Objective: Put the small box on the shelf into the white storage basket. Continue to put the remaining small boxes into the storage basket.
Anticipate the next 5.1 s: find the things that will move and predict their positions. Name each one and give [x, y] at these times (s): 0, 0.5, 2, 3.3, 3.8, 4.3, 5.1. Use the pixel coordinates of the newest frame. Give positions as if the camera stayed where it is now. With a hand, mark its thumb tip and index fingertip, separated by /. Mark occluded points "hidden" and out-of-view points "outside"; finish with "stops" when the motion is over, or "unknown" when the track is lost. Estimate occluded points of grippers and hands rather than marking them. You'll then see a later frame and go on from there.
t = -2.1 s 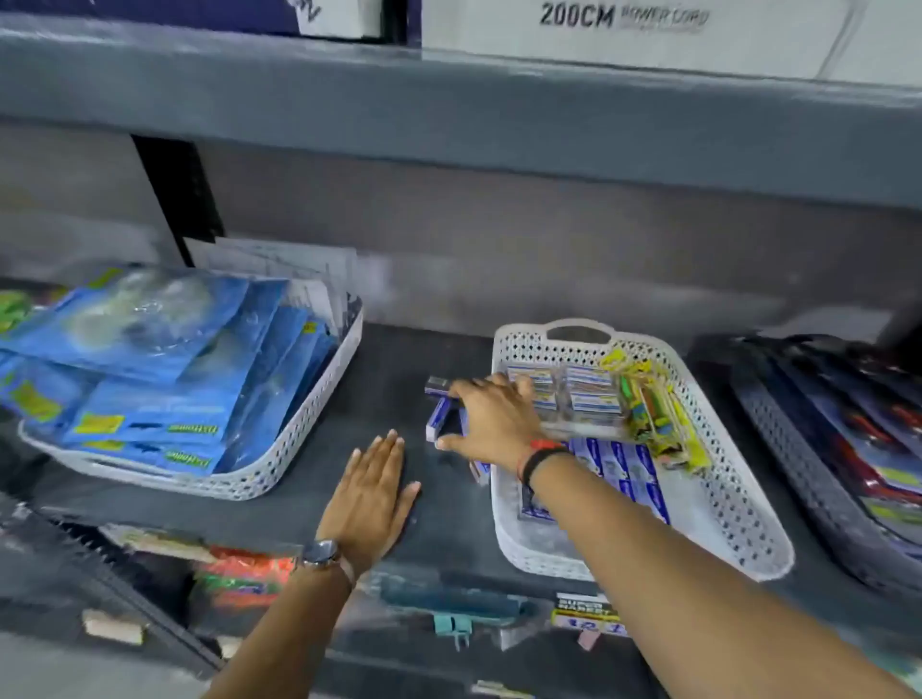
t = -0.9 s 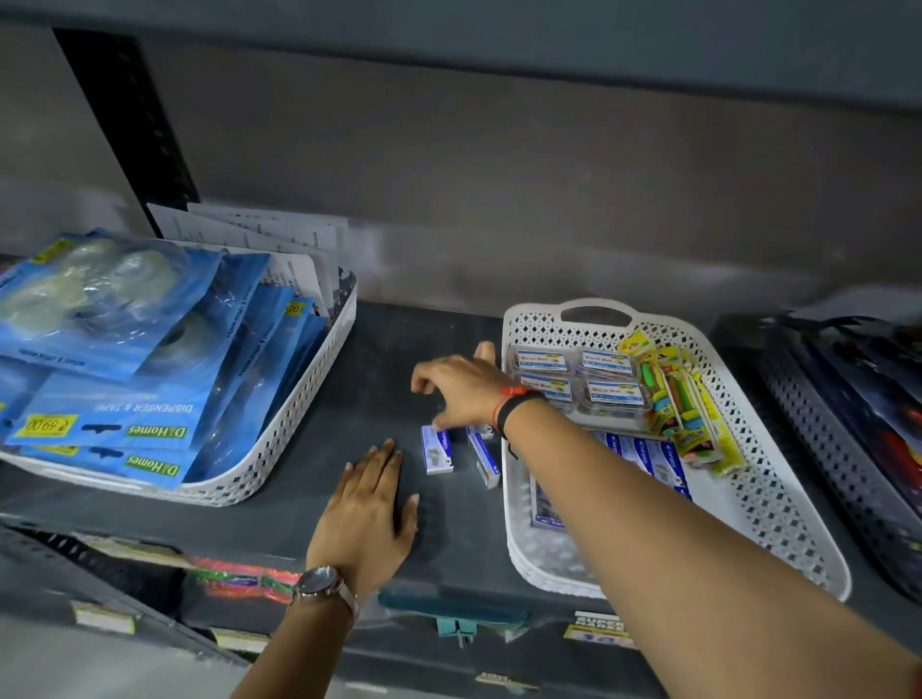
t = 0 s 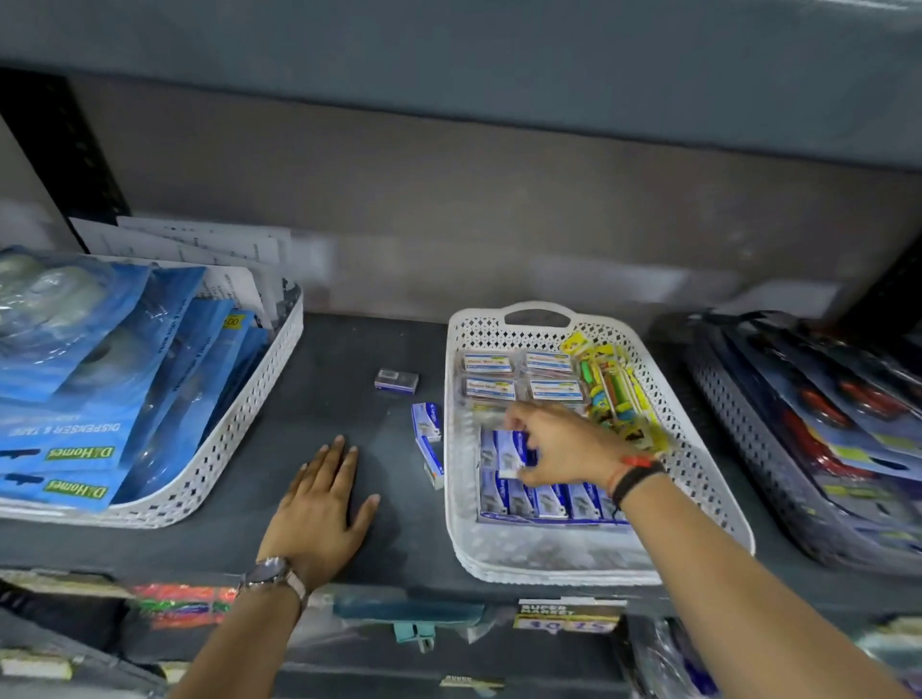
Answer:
small blue and white box: [431, 460] [431, 462] [530, 441] hidden [522, 447] stops
small blue and white box: [426, 421] [426, 421] [426, 421] [417, 431] [508, 411] [499, 485] hidden
right hand: [515, 477]/[502, 429] [405, 452]/[399, 407] [523, 471]/[513, 373] [434, 443]/[422, 406] [500, 442]/[491, 374] [490, 502]/[487, 458] [400, 390]/[399, 370]

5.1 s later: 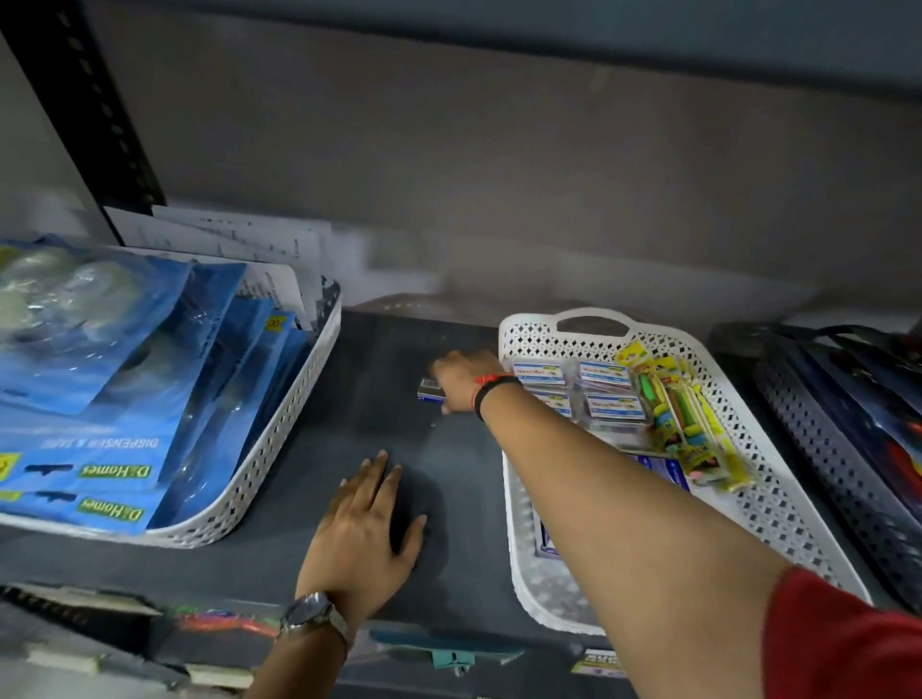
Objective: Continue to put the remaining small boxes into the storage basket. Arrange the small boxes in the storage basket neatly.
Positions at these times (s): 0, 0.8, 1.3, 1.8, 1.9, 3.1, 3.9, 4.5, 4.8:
small blue and white box: [434, 389] [604, 409] [643, 450] [627, 502] [621, 507] hidden hidden hidden hidden
block of small blue boxes: [662, 528] [662, 528] [662, 528] [662, 528] [662, 528] [664, 518] [648, 513] [656, 512] [658, 510]
left hand: [418, 518]/[395, 468] [424, 518]/[396, 470] [414, 522]/[394, 472] [415, 523]/[394, 471] [413, 522]/[395, 470] [568, 494]/[550, 425] [571, 527]/[563, 434] [587, 566]/[579, 428] [591, 570]/[589, 426]
right hand: [445, 400]/[443, 378] [584, 448]/[587, 382] [624, 419]/[614, 404] [626, 491]/[652, 490] [622, 492]/[648, 495] [621, 511]/[667, 449] [607, 509]/[652, 431] [667, 585]/[640, 431] [659, 580]/[626, 429]

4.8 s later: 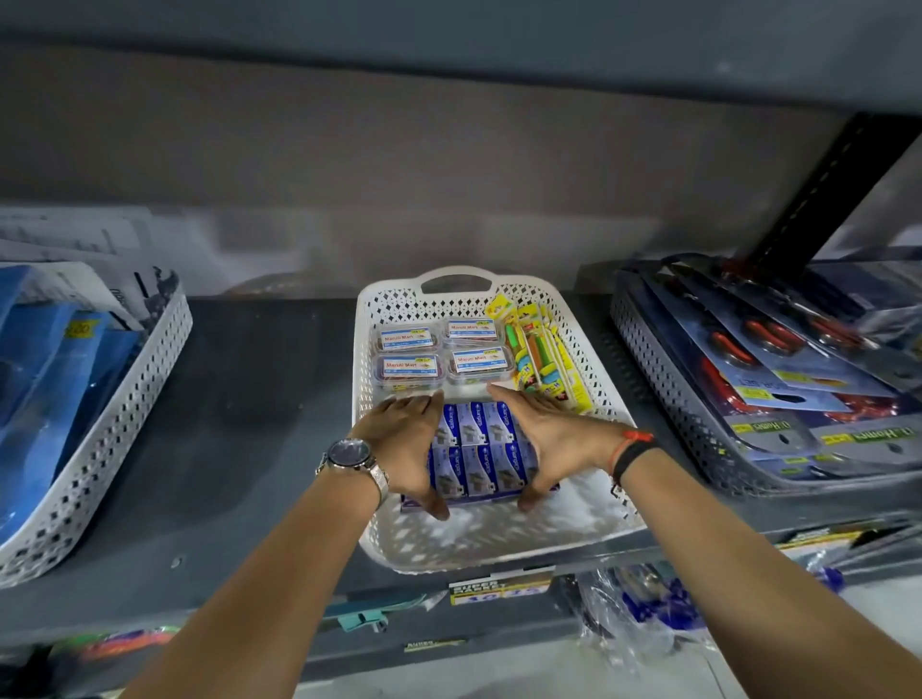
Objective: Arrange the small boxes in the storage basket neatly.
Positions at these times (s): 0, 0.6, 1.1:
left hand: [453, 514]/[448, 382] [438, 507]/[444, 373] [466, 508]/[455, 364]
right hand: [513, 510]/[484, 379] [528, 505]/[487, 378] [495, 502]/[462, 376]

